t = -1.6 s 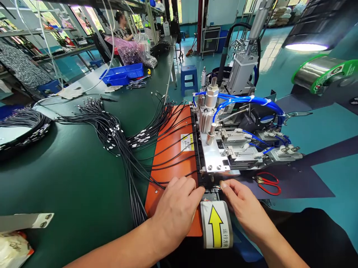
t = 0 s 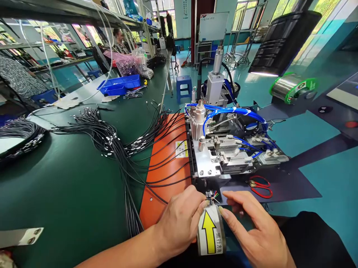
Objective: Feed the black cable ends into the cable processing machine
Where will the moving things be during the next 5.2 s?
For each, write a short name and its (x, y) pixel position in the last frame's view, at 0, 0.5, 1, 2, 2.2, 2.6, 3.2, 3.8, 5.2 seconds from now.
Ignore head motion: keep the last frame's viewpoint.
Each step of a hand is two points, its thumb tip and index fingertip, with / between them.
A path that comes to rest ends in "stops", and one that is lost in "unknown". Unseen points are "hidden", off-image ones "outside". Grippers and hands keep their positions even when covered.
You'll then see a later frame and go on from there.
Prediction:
left hand: (203, 203)/(206, 210) (201, 202)/(205, 209) (200, 201)/(206, 206) (202, 199)/(206, 206) (203, 201)/(206, 207) (203, 201)/(205, 207) (204, 202)/(207, 208) (204, 203)/(209, 209) (204, 202)/(210, 203)
right hand: (225, 211)/(223, 196) (221, 207)/(216, 196) (222, 206)/(216, 192) (215, 208)/(212, 211) (217, 197)/(213, 197) (214, 199)/(207, 196) (213, 195)/(208, 195) (212, 199)/(212, 204) (218, 192)/(218, 203)

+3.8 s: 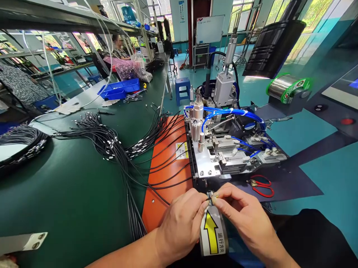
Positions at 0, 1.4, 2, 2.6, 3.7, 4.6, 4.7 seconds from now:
left hand: (206, 204)/(210, 210) (206, 203)/(212, 204) (206, 203)/(208, 207) (200, 196)/(207, 197) stops
right hand: (213, 199)/(213, 205) (219, 193)/(219, 203) (220, 194)/(220, 204) (217, 189)/(215, 198) (215, 188)/(215, 197) (217, 188)/(213, 195) (218, 188)/(214, 192)

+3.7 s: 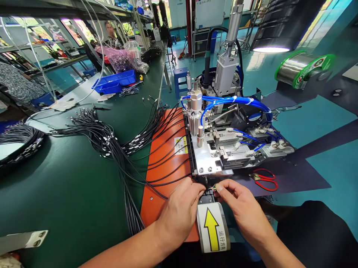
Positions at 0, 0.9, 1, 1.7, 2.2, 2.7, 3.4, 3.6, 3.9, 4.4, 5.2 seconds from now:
right hand: (216, 184)/(216, 194) (218, 185)/(214, 191) (218, 185)/(214, 188) (218, 185)/(216, 191) (220, 187)/(218, 193) (219, 186)/(218, 192) (216, 193)/(211, 194) (217, 192)/(214, 195) (220, 191)/(218, 197) (220, 187)/(214, 185) (216, 185)/(214, 190)

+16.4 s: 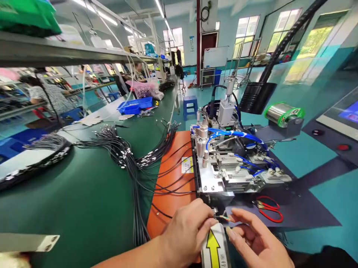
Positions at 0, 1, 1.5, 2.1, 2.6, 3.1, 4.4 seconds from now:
left hand: (213, 223)/(214, 226) (208, 222)/(208, 232) (206, 220)/(208, 230) (207, 221)/(208, 231) (207, 223)/(208, 230) (208, 222)/(208, 230) (212, 230)/(214, 237)

